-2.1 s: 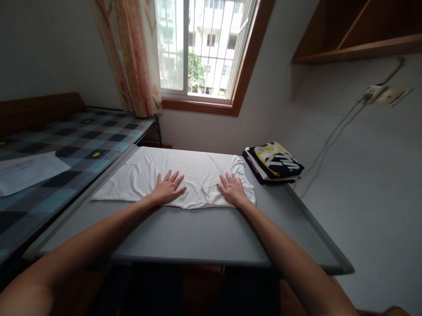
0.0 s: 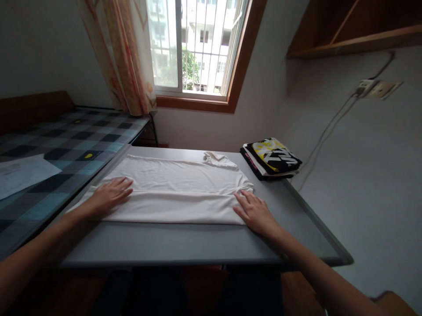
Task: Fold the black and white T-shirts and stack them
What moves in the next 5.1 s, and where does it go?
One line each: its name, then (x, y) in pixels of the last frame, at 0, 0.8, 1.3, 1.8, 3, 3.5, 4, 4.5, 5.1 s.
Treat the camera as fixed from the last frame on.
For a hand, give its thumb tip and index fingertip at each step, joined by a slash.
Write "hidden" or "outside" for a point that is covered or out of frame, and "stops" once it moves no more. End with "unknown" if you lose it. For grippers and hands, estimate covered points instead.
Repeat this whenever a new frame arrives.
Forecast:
white T-shirt: (177, 188) (182, 183) (183, 182) (183, 184) (178, 185) (178, 186) (181, 186) (175, 179) (174, 181)
right hand: (236, 205)/(235, 193) (251, 200)/(247, 191) (251, 196)/(252, 198) (252, 191)/(252, 192) (215, 159)/(215, 159) (214, 157)/(215, 157) (222, 164)/(224, 169) (231, 169)/(229, 165) (228, 173)/(229, 168)

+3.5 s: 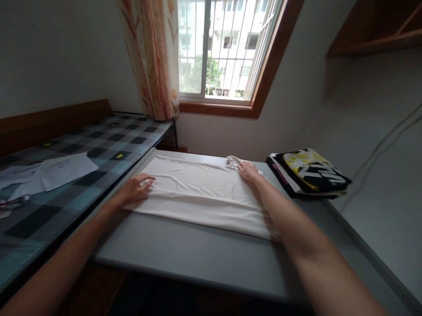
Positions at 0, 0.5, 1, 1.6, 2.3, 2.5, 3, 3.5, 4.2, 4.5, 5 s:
white T-shirt: (196, 193) (201, 195) (194, 186) (193, 187) (206, 197) (207, 194) (206, 195) (201, 193) (201, 196) (201, 197) (203, 192)
left hand: (152, 182)/(155, 180) (192, 177)/(194, 177) (226, 181)/(229, 172) (227, 183)/(231, 179) (171, 162)/(175, 160) (168, 157)/(169, 156) (149, 181)/(151, 182) (131, 165)/(131, 164) (127, 186)/(128, 186) (129, 189)/(131, 189) (190, 192)/(192, 180)
right hand: (237, 166)/(237, 165) (247, 175)/(247, 180) (256, 180)/(253, 176) (251, 185)/(252, 179) (261, 179)/(258, 177) (263, 173)/(261, 171) (275, 205)/(272, 205) (277, 200)/(273, 198) (283, 208)/(278, 207) (283, 212)/(279, 212) (230, 192)/(232, 182)

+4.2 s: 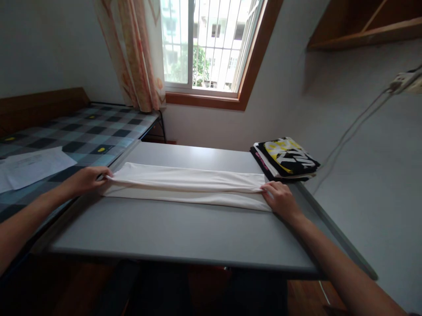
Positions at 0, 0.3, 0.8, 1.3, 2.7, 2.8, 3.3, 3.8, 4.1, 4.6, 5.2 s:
white T-shirt: (189, 185) (188, 186) (191, 182) (191, 182) (196, 180) (196, 180) (212, 182) stops
left hand: (110, 179)/(112, 179) (113, 182)/(115, 181) (177, 182)/(179, 171) (154, 166)/(153, 161) unknown
right hand: (263, 191)/(260, 191) (263, 194)/(260, 195) (216, 180)/(218, 171) (232, 173)/(233, 169) (236, 175)/(235, 171) stops

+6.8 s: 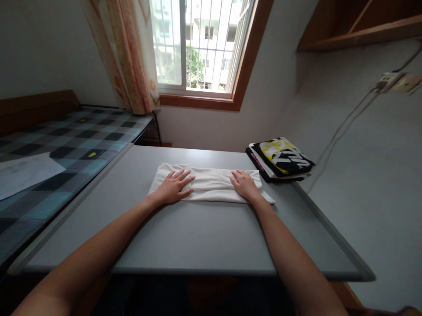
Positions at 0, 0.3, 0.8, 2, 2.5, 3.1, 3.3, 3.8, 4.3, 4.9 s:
white T-shirt: (208, 184) (208, 184) (208, 184) (207, 185) (207, 185) (207, 186) (207, 186) (208, 186) (208, 187) (197, 185)
right hand: (231, 177)/(231, 173) (231, 177)/(231, 173) (233, 176)/(237, 171) (247, 178)/(252, 173) (247, 179)/(253, 176) (250, 177)/(253, 174) (254, 179)/(256, 167) (254, 189)/(254, 186) (254, 191)/(257, 189) (214, 169)/(213, 164)

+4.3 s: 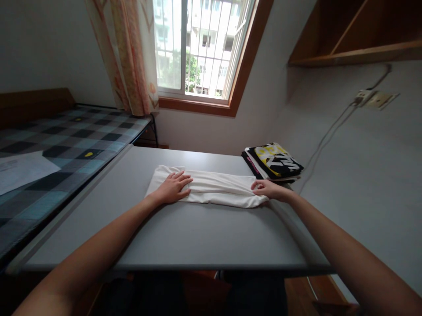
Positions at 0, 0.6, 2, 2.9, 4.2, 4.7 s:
white T-shirt: (207, 188) (197, 186) (195, 185) (194, 184) (208, 180) (205, 180)
right hand: (251, 193)/(253, 190) (214, 171)/(212, 166) (202, 169)/(203, 171) (201, 178)/(202, 170) (232, 168)/(234, 164) (211, 170)/(211, 165)

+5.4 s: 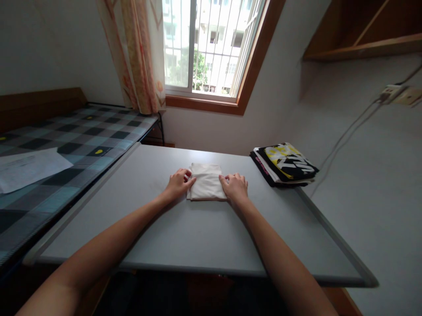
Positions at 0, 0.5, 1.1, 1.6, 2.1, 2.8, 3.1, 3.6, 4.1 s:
white T-shirt: (206, 182) (204, 182) (321, 110) (300, 155) (295, 158) (295, 158) (295, 158) (295, 158) (287, 158)
left hand: (194, 179)/(192, 178) (192, 176)/(191, 171) (192, 176)/(192, 175) (193, 181)/(195, 180) (197, 188)/(198, 177) unknown
right hand: (219, 176)/(224, 178) (211, 176)/(209, 173) (326, 110)/(327, 100) (264, 159)/(270, 151) (225, 178)/(228, 172) unknown

